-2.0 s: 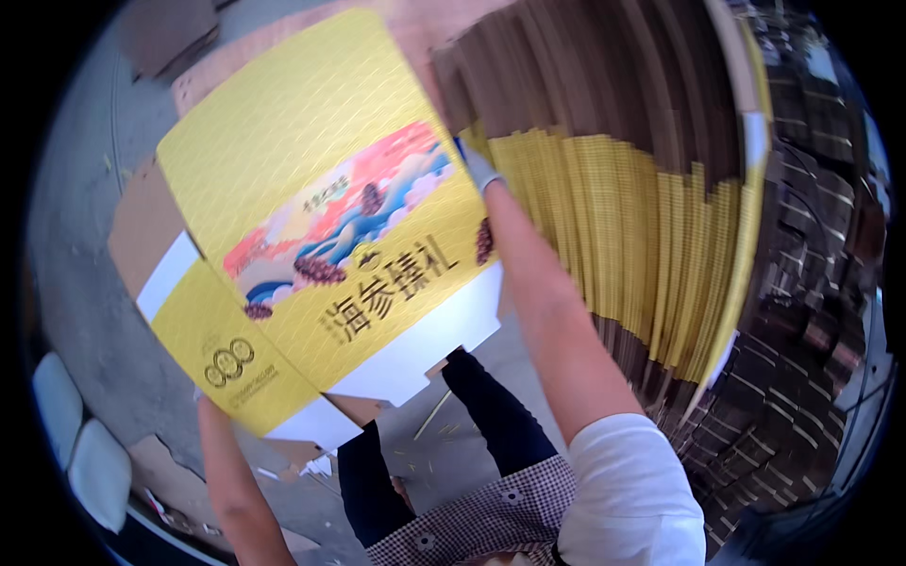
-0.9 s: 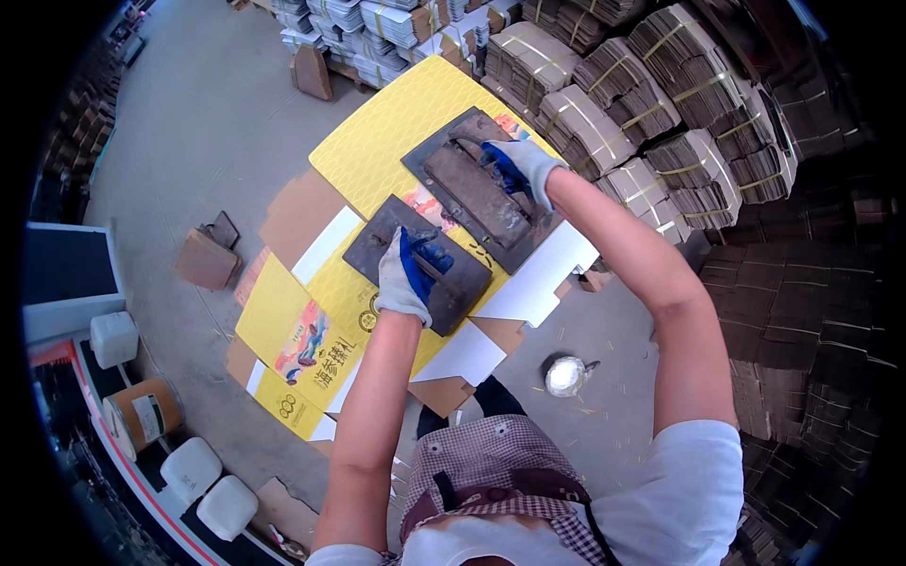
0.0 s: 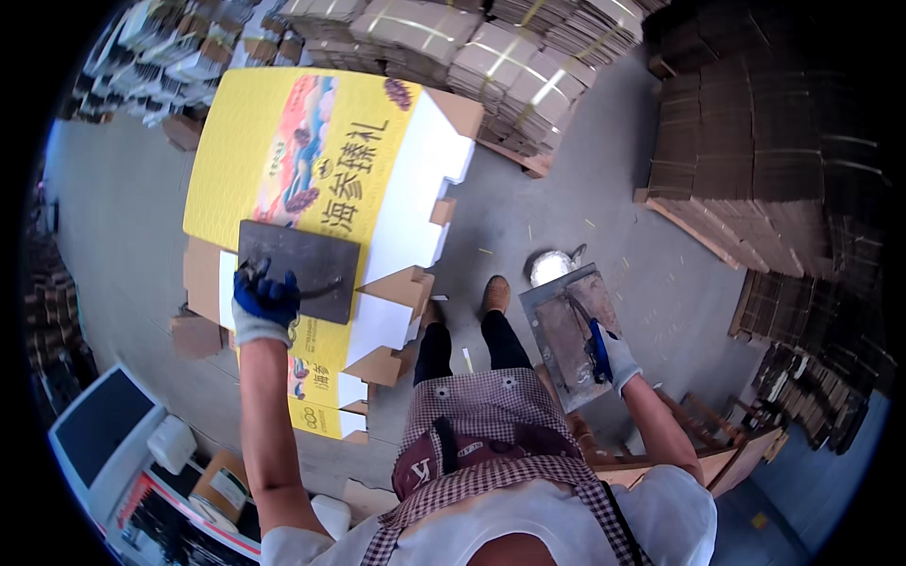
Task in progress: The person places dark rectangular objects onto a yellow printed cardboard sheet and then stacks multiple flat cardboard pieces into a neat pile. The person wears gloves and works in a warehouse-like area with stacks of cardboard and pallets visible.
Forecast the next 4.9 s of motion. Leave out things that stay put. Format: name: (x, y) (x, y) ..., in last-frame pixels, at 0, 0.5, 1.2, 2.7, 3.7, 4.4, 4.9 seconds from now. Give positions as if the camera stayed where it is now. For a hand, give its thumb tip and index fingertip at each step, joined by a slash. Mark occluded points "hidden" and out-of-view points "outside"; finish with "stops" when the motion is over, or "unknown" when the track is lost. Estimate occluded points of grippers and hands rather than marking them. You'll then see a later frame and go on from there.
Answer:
small dark metal weight plate with handle: (297, 272) (508, 304) (462, 270) hidden hidden hidden hidden
large rusty metal weight plate with handle: (575, 335) (565, 283) (509, 215) hidden hidden hidden hidden
bunch of yellow printed cardboard sheets: (314, 389) (314, 389) hidden (331, 372) (336, 360) (304, 463) (324, 269)
left hand: (248, 265)/(263, 261) (468, 329)/(479, 331) (461, 279)/(452, 281) (349, 455)/(362, 446) unknown
right hand: (595, 321)/(586, 346) (575, 269)/(564, 286) (507, 200)/(501, 211) (334, 315)/(346, 302) (317, 297)/(326, 316) (274, 391)/(285, 413) (260, 127)/(265, 165)

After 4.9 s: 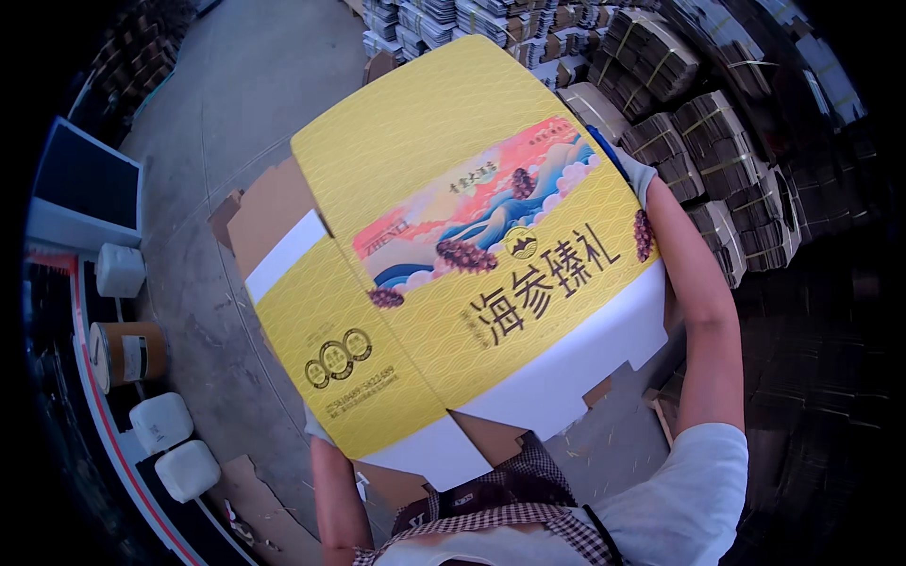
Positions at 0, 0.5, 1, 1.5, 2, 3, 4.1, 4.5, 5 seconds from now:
small dark metal weight plate with handle: hidden hidden hidden (502, 323) (511, 334) (518, 438) (453, 262) (492, 260) (473, 272)
large rusty metal weight plate with handle: hidden hidden hidden (591, 328) (591, 328) (591, 328) (591, 328) (591, 328) (564, 328)
bunch of yellow printed cardboard sheets: (453, 262) (491, 252) (497, 243) (487, 232) stops
right hand: (572, 146)/(555, 168) (612, 119)/(613, 137) (714, 209)/(708, 203) (502, 336)/(501, 342) (514, 333)/(508, 341) (575, 449)/(565, 450) (461, 240)/(458, 243) (701, 330)/(688, 318) (547, 323)/(545, 328)

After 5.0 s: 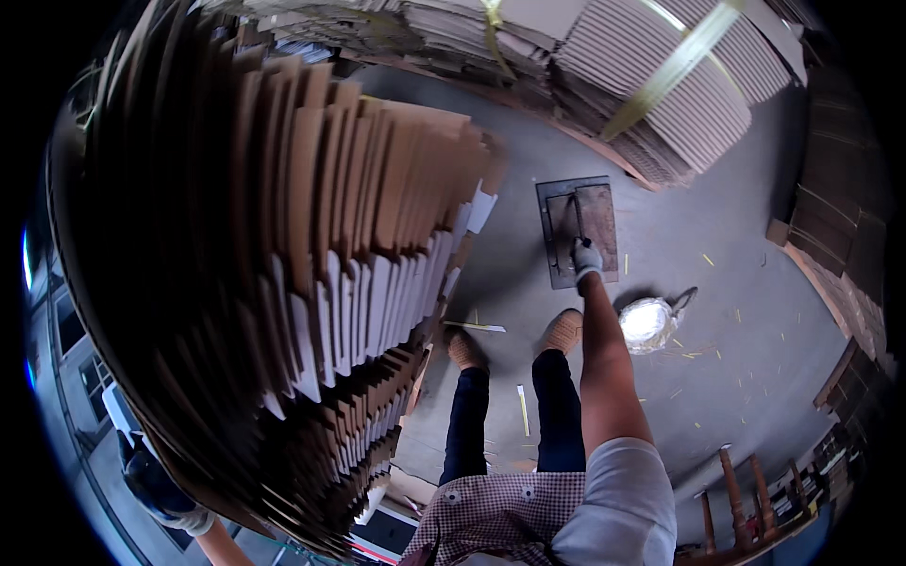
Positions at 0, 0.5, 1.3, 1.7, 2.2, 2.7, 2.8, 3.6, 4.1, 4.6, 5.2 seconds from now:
small dark metal weight plate with handle: (204, 456) (210, 469) (214, 469) (214, 469) (214, 469) (214, 469) (216, 473) (199, 435) (202, 420) (181, 427) (181, 427)
large rusty metal weight plate with handle: (578, 231) (609, 380) (180, 542) (156, 352) (163, 364) (128, 389) stops
left hand: (151, 499)/(124, 458) (167, 492)/(175, 467) (202, 466)/(191, 453) (190, 464)/(185, 451) (201, 475)/(192, 464) (195, 490)/(187, 466) (179, 461)/(179, 441) (147, 398)/(159, 383) (149, 388)/(153, 370) (206, 475)/(205, 454) (331, 498)/(282, 461)
right hand: (554, 236)/(560, 239) (640, 359)/(636, 365) unknown

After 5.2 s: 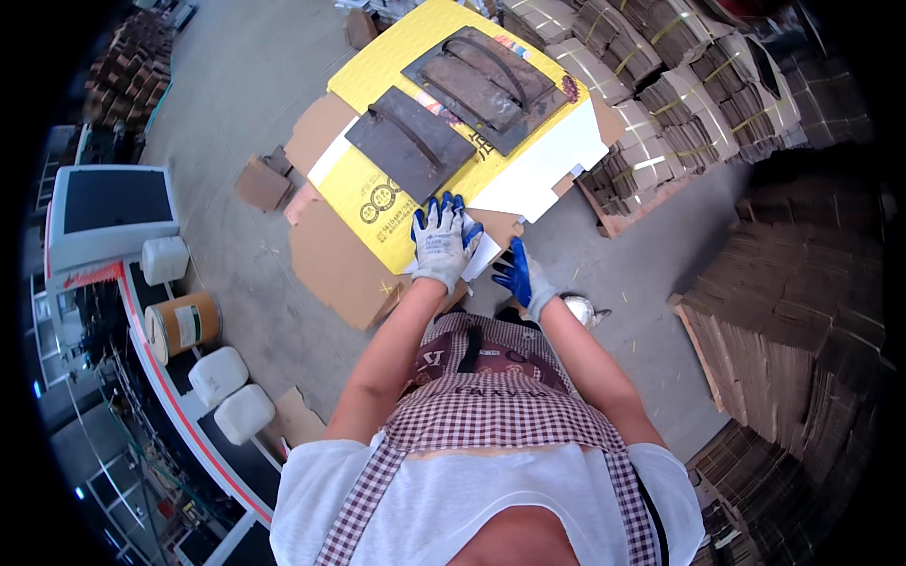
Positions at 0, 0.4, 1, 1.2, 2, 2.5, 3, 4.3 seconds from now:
small dark metal weight plate with handle: (411, 144) (411, 144) (411, 144) (411, 144) (411, 144) (411, 144) (411, 144) (427, 168)
left hand: (478, 234)/(456, 200) (407, 221)/(394, 194) (349, 144)/(368, 142) (346, 145)/(365, 144) (331, 147)/(347, 151) (354, 192)/(358, 195) (397, 224)/(397, 223) (398, 227)/(391, 228)
right hand: (516, 240)/(506, 243) (519, 231)/(504, 233) (516, 216)/(508, 213) (509, 209)/(509, 211) (489, 210)/(503, 213) (505, 230)/(499, 230) (507, 205)/(501, 216) (458, 158)/(456, 160)

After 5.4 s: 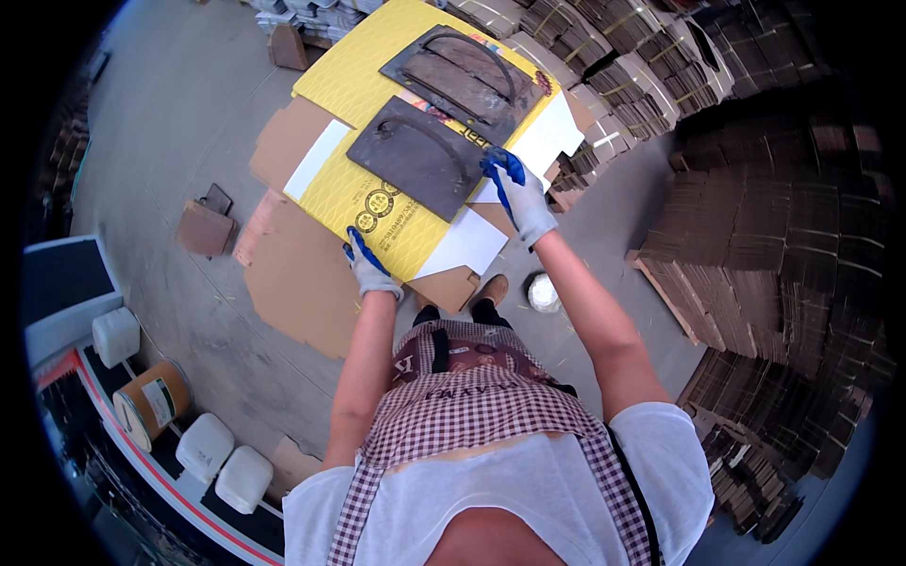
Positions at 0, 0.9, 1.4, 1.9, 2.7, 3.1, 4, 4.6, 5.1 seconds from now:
stack of plain brown cardboard blanks: (300, 280) (300, 280) (300, 280) (300, 280) (291, 304) (274, 360) (555, 483) (603, 488) (638, 454)
left hand: (350, 229)/(356, 223) (355, 331)/(358, 346) (332, 327)/(340, 335) (307, 360)/(312, 369) (289, 355)/(300, 352) (254, 410)/(267, 409) (439, 391)/(453, 397) (599, 396)/(587, 392) (656, 360)/(641, 355)
right hand: (492, 165)/(488, 154) (527, 341)/(520, 349) (456, 348)/(446, 355) (398, 349)/(401, 350) (342, 307)/(356, 304) (324, 377)/(327, 378) (522, 507)/(524, 497) (562, 516)/(557, 501) (604, 493)/(595, 481)

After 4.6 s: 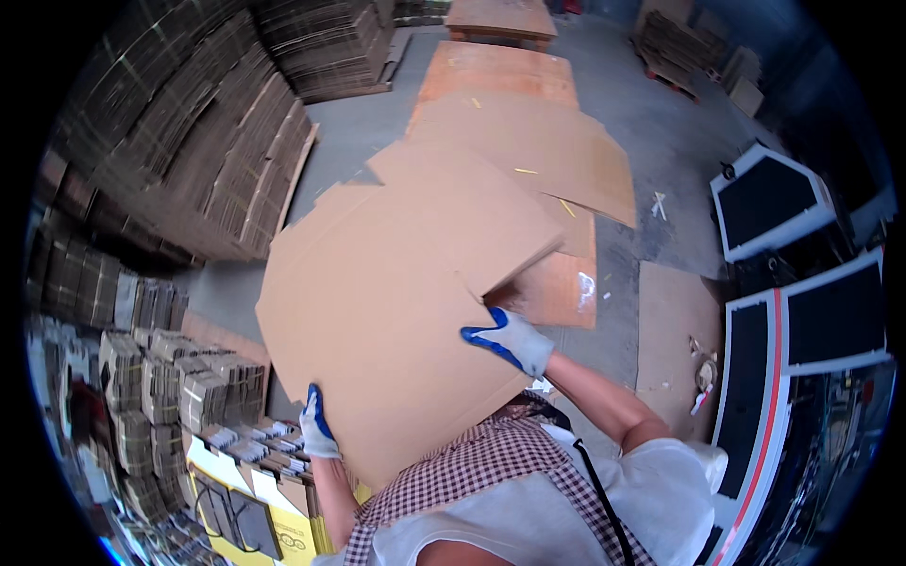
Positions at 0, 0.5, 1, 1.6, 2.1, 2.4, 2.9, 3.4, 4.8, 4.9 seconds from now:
stack of plain brown cardboard blanks: (396, 304) (359, 258) (404, 209) (413, 232) (457, 195) stops
fanned batch of brown cardboard blanks: (531, 149) (531, 149) (531, 149) (531, 149) (542, 156) (544, 155) (547, 151) (531, 154) (548, 176) (547, 177)
left hand: (311, 386)/(329, 379) (261, 343)/(279, 337) (302, 259)/(312, 265) (302, 250)/(297, 257) (473, 224)/(479, 191) (471, 232)/(476, 201) (472, 233)/(475, 201) (580, 259)/(576, 244) (633, 231)/(629, 231) (632, 228)/(629, 230)
right hand: (464, 332)/(469, 321) (405, 291)/(421, 284) (425, 268)/(444, 270) (606, 220)/(605, 225) (595, 201)/(588, 207) (594, 199)/(591, 202) (594, 194)/(589, 201) (632, 227)/(618, 227) (625, 161)/(619, 161) (626, 163)/(620, 163)

